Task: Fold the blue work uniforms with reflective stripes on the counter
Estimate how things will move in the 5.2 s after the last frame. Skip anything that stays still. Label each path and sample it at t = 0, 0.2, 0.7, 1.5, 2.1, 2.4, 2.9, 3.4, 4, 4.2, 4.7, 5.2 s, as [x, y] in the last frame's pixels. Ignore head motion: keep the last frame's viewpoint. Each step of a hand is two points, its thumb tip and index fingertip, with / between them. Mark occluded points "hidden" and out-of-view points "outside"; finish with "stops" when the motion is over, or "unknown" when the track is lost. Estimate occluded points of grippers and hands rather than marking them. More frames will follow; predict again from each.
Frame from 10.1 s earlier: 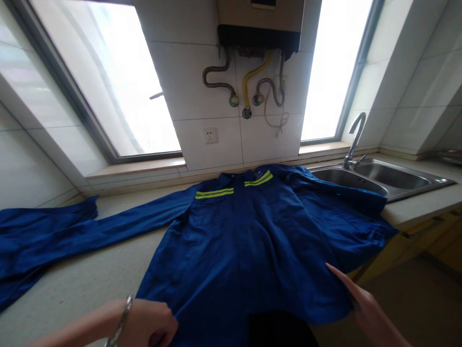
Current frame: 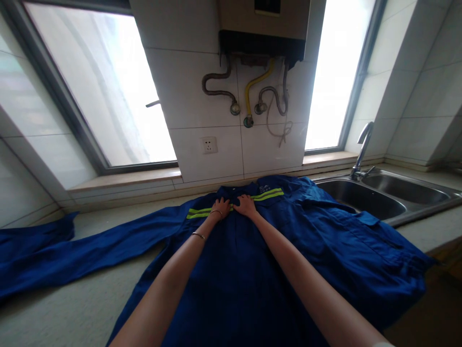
blue work jacket with reflective stripes: [235, 254] [234, 257] [243, 266] [251, 283] [249, 282] [251, 284] [253, 290] [255, 294] [253, 288] [253, 290] [256, 304] [257, 302]
left hand: [229, 205]/[229, 201] [230, 208]/[233, 207] [232, 222]/[234, 225] outside outside outside outside outside outside outside outside outside
right hand: [234, 205]/[238, 198] [237, 204]/[239, 200] [235, 233]/[234, 227] outside outside outside outside outside outside outside outside outside

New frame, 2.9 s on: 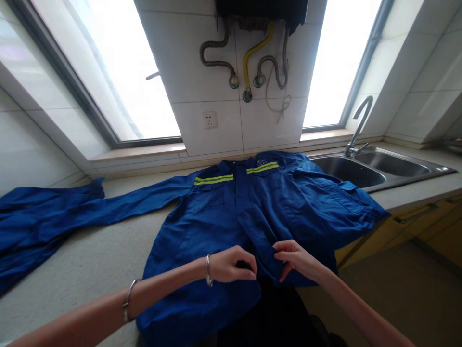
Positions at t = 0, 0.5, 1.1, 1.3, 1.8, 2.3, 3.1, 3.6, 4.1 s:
left hand: [256, 280]/[254, 281] [257, 269]/[252, 259] [216, 285]/[231, 250] [217, 287]/[236, 257] [243, 254]/[253, 247] [238, 256]/[253, 248] [239, 260]/[256, 250] [241, 264]/[255, 254] [244, 264]/[254, 256]
right hand: [273, 257]/[271, 259] [272, 255]/[264, 254] [273, 272]/[257, 264] [271, 276]/[265, 265] [270, 253]/[260, 246] [267, 256]/[258, 248] [271, 259]/[260, 252] [272, 262]/[259, 254] [273, 263]/[261, 255]

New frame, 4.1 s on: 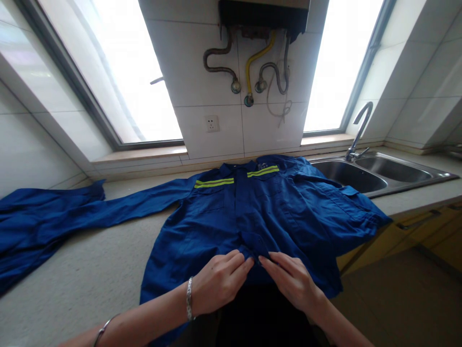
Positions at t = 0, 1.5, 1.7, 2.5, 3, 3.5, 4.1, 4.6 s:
blue work jacket with reflective stripes: [245, 225] [243, 224] [243, 225] [239, 222] [236, 221] [238, 218] stops
left hand: [244, 271]/[255, 263] [250, 331]/[256, 319] [240, 226]/[240, 240] [239, 189]/[236, 193] [233, 184]/[232, 179] [234, 183]/[231, 178] [230, 175]/[230, 177] [230, 177]/[229, 177]
right hand: [274, 270]/[262, 261] [264, 299]/[261, 295] [263, 301]/[249, 288] [240, 207]/[232, 204] [238, 176]/[240, 174] [235, 175]/[242, 173] [240, 172]/[240, 172] [238, 171]/[239, 170]

